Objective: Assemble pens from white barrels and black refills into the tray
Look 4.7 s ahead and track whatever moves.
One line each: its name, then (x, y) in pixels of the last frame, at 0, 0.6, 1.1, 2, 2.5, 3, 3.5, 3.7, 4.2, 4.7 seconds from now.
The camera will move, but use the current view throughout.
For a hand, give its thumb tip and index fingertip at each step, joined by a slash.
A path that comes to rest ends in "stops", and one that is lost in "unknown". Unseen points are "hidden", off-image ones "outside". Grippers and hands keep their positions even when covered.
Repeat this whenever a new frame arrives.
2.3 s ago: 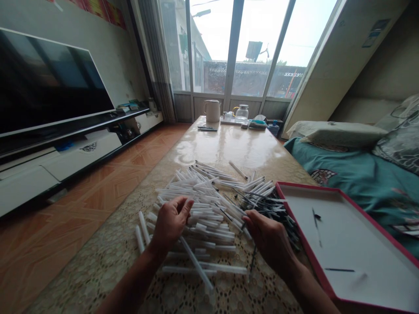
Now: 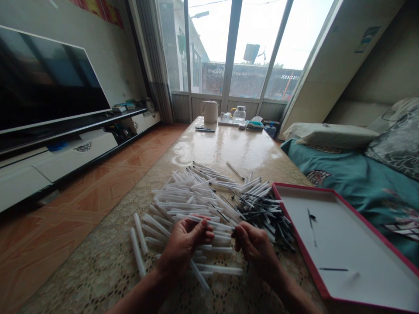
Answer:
white pen: (213, 224) (213, 223) (213, 224) (211, 221) (176, 202) hidden hidden hidden hidden hidden
white pen: hidden hidden hidden hidden hidden hidden hidden (212, 182) (231, 195) (218, 211)
left hand: (209, 221)/(208, 220) (209, 221)/(208, 220) (210, 221)/(208, 220) (207, 218)/(206, 218) (186, 202)/(182, 200) (189, 203)/(174, 188) (192, 205)/(181, 194) (191, 205)/(182, 194) (200, 210)/(198, 206) (200, 211)/(198, 205)
right hand: (236, 227)/(235, 244) (233, 230)/(231, 229) (235, 227)/(234, 242) (233, 228)/(234, 231) (255, 209)/(256, 203) (253, 213)/(249, 209) (218, 189)/(216, 191) (213, 189)/(213, 189) (245, 196)/(246, 199) (245, 216)/(244, 215)

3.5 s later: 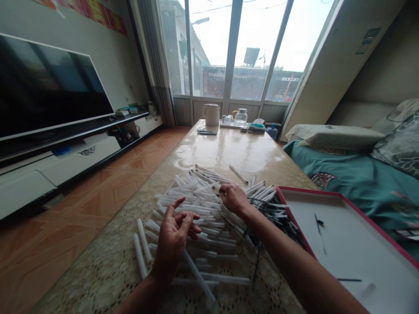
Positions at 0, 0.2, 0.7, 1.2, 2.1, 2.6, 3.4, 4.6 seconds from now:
white pen: hidden (215, 186) (236, 199) (224, 217) (222, 246) (224, 243) (248, 223) (219, 227)
left hand: (197, 211)/(185, 199) (196, 211)/(186, 199) (205, 216)/(203, 212) (205, 217)/(203, 211) (220, 235)/(207, 255) (220, 239)/(211, 257) (190, 205)/(180, 229) (210, 224)/(210, 223)
right hand: (222, 194)/(220, 196) (217, 193)/(217, 194) (251, 201)/(251, 204) (252, 222)/(250, 221) (227, 251)/(234, 267) (228, 248)/(230, 268) (251, 230)/(255, 241) (242, 231)/(239, 248)

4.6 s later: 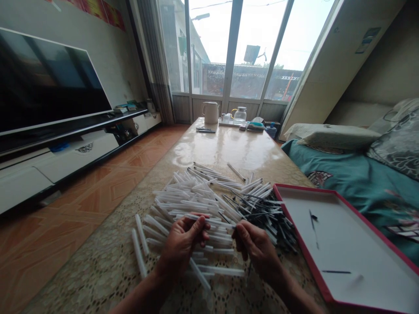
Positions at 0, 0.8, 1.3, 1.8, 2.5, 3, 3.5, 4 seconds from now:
white pen: (215, 222) (213, 222) (213, 222) (213, 223) (210, 219) (174, 199) hidden hidden
left hand: (206, 219)/(207, 218) (208, 219)/(208, 218) (208, 219)/(208, 219) (208, 219)/(209, 219) (205, 217)/(205, 216) (187, 202)/(182, 194) (188, 204)/(176, 190) (190, 207)/(182, 195)
right hand: (238, 226)/(234, 242) (236, 229)/(235, 237) (234, 228)/(231, 232) (235, 227)/(232, 241) (234, 227)/(233, 230) (254, 215)/(252, 206) (239, 212)/(236, 209) (226, 187)/(226, 185)

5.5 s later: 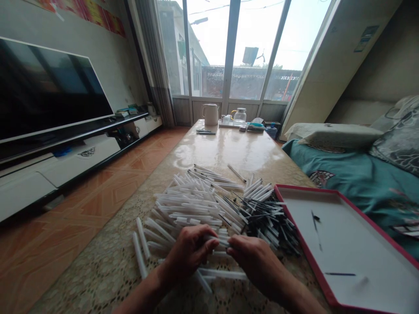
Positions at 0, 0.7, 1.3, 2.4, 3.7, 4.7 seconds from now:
white pen: (221, 241) (220, 238) (249, 212) (215, 223) stops
left hand: (219, 241)/(217, 246) (214, 231)/(202, 248) (180, 199)/(171, 219) (206, 220)/(206, 219) stops
right hand: (228, 251)/(233, 263) (226, 245)/(232, 257) (252, 222)/(256, 235) (241, 227)/(240, 245) (239, 227)/(236, 244) (235, 232)/(234, 233)

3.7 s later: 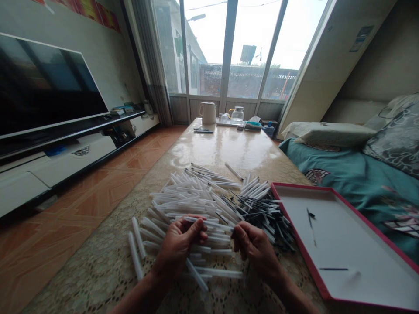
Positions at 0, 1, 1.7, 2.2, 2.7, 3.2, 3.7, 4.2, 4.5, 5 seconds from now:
white pen: (212, 224) (210, 223) (212, 225) (208, 219) (186, 210) hidden hidden hidden hidden hidden
white pen barrel: hidden hidden hidden hidden hidden hidden hidden (233, 207) (233, 221) (237, 223)
left hand: (205, 220)/(205, 220) (205, 220)/(204, 220) (205, 222)/(205, 221) (201, 217)/(200, 217) (197, 212)/(194, 205) (193, 210)/(183, 198) (190, 209)/(183, 199) (195, 211)/(195, 209) (215, 234)/(216, 225) (204, 222)/(205, 220)
right hand: (235, 226)/(232, 241) (231, 230)/(230, 231) (233, 227)/(233, 241) (235, 226)/(235, 231) (254, 210)/(256, 201) (235, 219)/(231, 221) (230, 208)/(226, 208) (230, 201)/(230, 204) (239, 214)/(239, 218) (236, 210)/(238, 216)

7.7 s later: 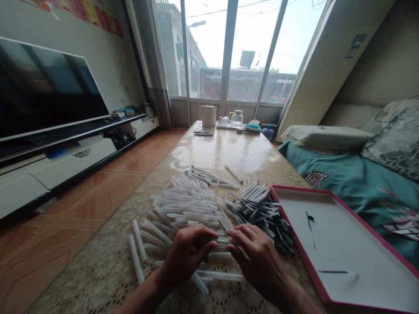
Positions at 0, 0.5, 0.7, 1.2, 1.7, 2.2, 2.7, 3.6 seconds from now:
white pen: (223, 238) (220, 255) (219, 246) (221, 258) (248, 211) (223, 229) (214, 227) (213, 229)
left hand: (217, 242)/(217, 240) (215, 247)/(203, 265) (214, 232)/(202, 256) (218, 247)/(197, 260) (193, 207)/(185, 228) (219, 234)/(218, 219) (206, 223)/(207, 223) (207, 224)/(208, 224)
right hand: (231, 243)/(228, 242) (223, 259)/(232, 286) (225, 250)/(231, 263) (225, 258)/(231, 289) (252, 224)/(255, 236) (231, 240)/(229, 248) (240, 229)/(236, 248) (236, 232)/(234, 248)

